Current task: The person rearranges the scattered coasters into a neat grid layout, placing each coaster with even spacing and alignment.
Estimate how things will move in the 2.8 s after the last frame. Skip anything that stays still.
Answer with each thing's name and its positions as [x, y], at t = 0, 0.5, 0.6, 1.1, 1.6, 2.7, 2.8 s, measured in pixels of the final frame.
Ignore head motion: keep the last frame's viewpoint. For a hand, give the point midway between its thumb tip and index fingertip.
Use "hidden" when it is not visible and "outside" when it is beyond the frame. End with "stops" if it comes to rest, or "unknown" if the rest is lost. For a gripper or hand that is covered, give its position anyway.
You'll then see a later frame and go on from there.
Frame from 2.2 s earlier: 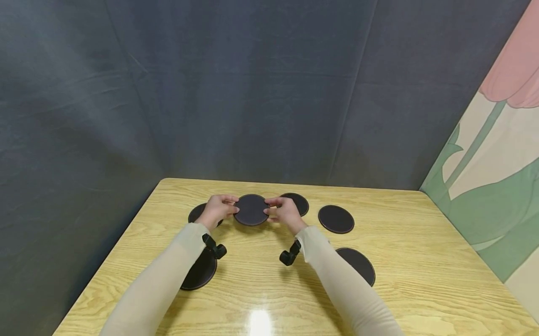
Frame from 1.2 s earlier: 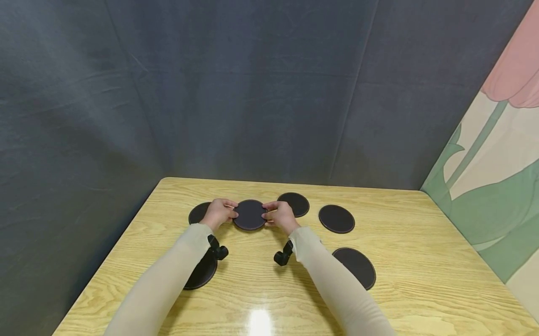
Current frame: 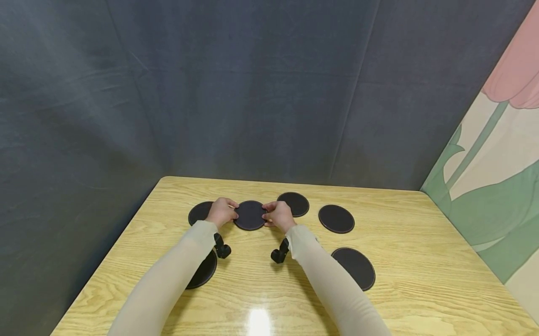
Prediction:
left hand: [244, 212] [244, 213] [244, 214] [244, 214] [245, 213] [252, 201] [254, 198]
right hand: [267, 213] [268, 213] [268, 213] [268, 214] [268, 214] [275, 204] [277, 202]

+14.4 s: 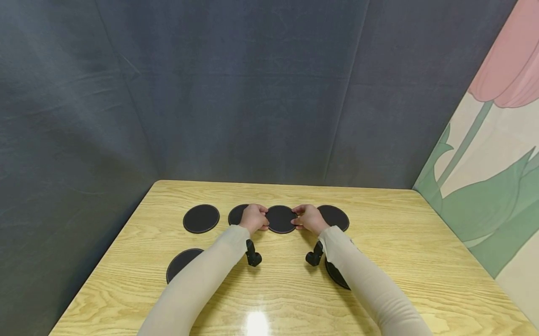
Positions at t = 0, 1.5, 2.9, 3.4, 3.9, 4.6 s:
left hand: [274, 217] [292, 207] [321, 213] [324, 213] [324, 212] [317, 208]
right hand: [297, 217] [320, 206] [353, 214] [349, 215] [347, 214] [345, 211]

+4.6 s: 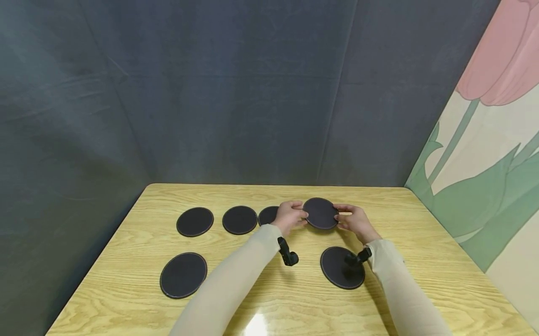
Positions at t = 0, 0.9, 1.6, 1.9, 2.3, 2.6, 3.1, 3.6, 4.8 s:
round black coaster: [320, 214] [311, 213] [312, 216] stops
left hand: [312, 208] [303, 209] [303, 214] [304, 215] stops
right hand: [340, 211] [331, 211] [331, 213] [331, 214] [332, 215] stops

